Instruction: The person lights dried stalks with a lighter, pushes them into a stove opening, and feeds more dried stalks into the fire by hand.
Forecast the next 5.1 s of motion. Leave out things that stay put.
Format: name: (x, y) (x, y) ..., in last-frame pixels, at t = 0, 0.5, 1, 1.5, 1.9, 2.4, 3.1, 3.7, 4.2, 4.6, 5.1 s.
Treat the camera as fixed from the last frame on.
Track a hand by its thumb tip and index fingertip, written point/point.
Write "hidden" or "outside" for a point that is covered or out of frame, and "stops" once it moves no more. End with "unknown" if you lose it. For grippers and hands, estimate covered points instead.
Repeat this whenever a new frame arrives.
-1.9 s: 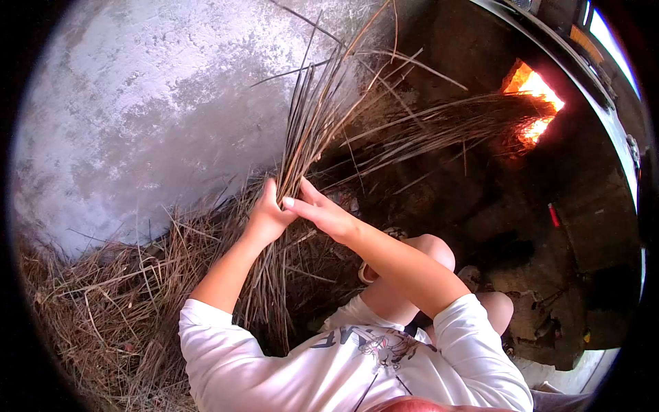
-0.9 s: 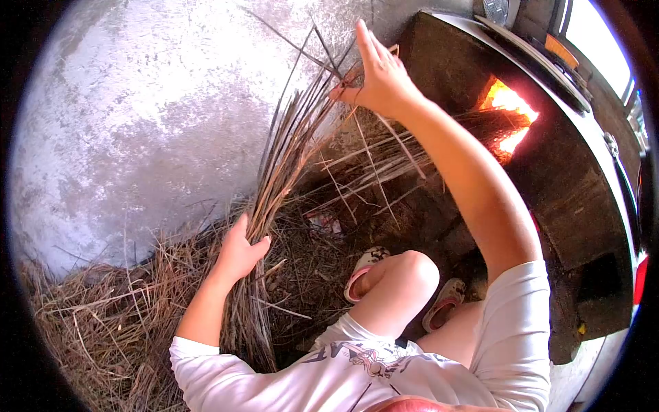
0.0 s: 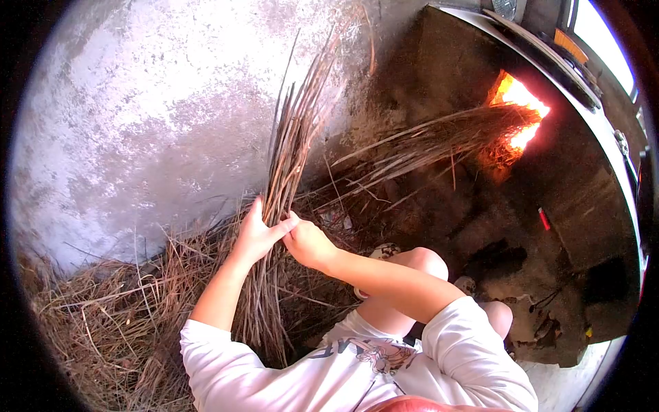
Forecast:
bundle of long dried stalks: (276, 201) (280, 202) (288, 199) (300, 193) (319, 180) (346, 184) (366, 194) (424, 177) (465, 153) (473, 129) (467, 134)
left hand: (291, 219)/(275, 199) (287, 225)/(278, 201) (283, 230)/(276, 214) (296, 217)/(288, 196) (320, 194)/(317, 174) (358, 177)/(349, 153) (372, 172)/(345, 120) (401, 214)/(420, 158) (452, 153)/(483, 130) (491, 134)/(508, 120) (498, 143)/(514, 130)
right hand: (282, 230)/(287, 219) (340, 179)/(308, 146) (339, 152)/(330, 131) (350, 155)/(359, 145) (365, 155)/(383, 138) (366, 166)/(381, 143) (415, 155)/(410, 158) (445, 159)/(441, 157) (493, 138)/(483, 135) (509, 138)/(495, 137) (482, 153)/(473, 148)

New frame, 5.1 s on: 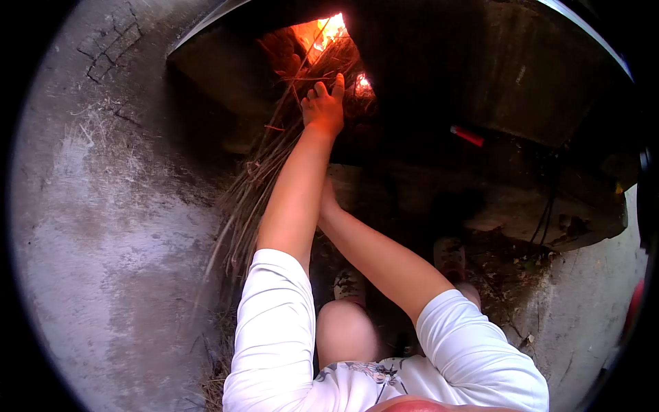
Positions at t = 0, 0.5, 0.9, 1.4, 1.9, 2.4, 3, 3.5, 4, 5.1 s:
bundle of long dried stalks: (280, 149) (312, 137) (303, 143) (308, 144) (313, 136) (310, 137) (310, 135) (310, 140) (320, 127) (322, 166)
left hand: (334, 110)/(339, 76) (329, 91)/(303, 70) (286, 154)/(261, 137) (295, 170)/(275, 138) (293, 160)/(276, 130) (291, 171)/(277, 133) (293, 147)/(283, 129) (282, 139)/(269, 137) (344, 202)/(298, 164) (408, 280)/(404, 258)
right hand: (307, 157)/(299, 158) (297, 152)/(324, 131) (319, 134)/(335, 126) (333, 135)/(340, 142) (335, 157)/(349, 152) (332, 155)/(340, 151) (328, 142)/(336, 127) (340, 142)/(348, 128) (356, 144)/(361, 133) (423, 236)/(421, 218)

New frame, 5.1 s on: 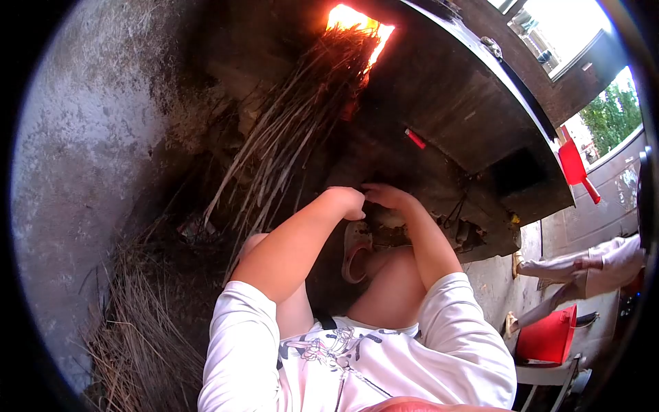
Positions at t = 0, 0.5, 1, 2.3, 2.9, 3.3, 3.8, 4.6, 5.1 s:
bundle of long dried stalks: (290, 124) (290, 124) (290, 124) (290, 124) (293, 108) (296, 103) (295, 97) (287, 96) (287, 94)
right hand: (364, 198)/(362, 187) (364, 194)/(363, 202) (361, 197)/(359, 195) (318, 153)/(312, 163) (300, 130)/(276, 136) (286, 129)/(269, 136) (282, 145)/(276, 143) (355, 202)/(357, 190) (358, 203)/(361, 191)

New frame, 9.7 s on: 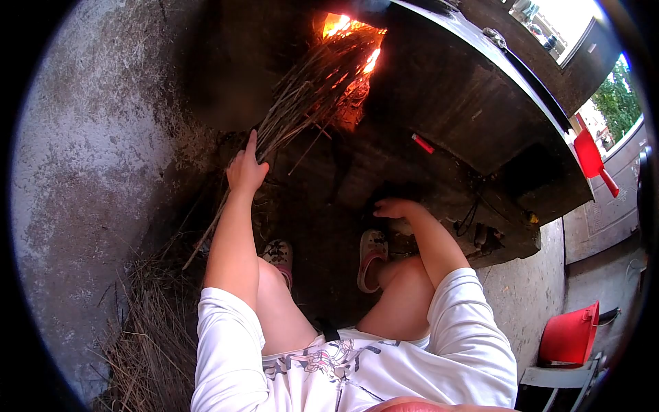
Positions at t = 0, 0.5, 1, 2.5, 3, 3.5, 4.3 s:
left hand: (264, 166)/(251, 132) (266, 168)/(252, 134) (262, 169)/(253, 133) (264, 172)/(255, 138) (266, 168)/(257, 136) (274, 167)/(263, 137) (279, 167)/(269, 139)

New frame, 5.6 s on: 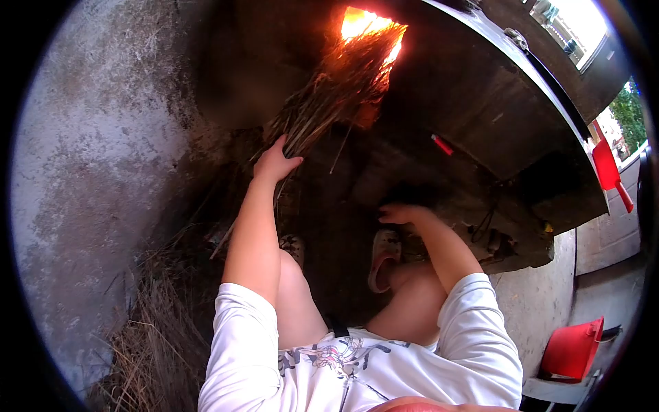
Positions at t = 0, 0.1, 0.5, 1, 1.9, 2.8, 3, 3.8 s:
bundle of long dried stalks: (317, 106) (318, 107) (318, 107) (319, 107) (322, 101) (329, 94) (329, 94) (332, 90)
left hand: (302, 161)/(281, 136) (304, 160)/(281, 136) (302, 153)/(261, 130) (303, 155)/(262, 137) (299, 164)/(276, 139) (289, 165)/(279, 134) (292, 165)/(279, 135) (301, 158)/(288, 134)
right hand: (378, 221)/(378, 209) (378, 221)/(378, 210) (366, 221)/(367, 210) (324, 191)/(332, 179) (291, 131)/(291, 130) (289, 128)/(311, 124) (288, 127)/(318, 122) (295, 125)/(334, 122)

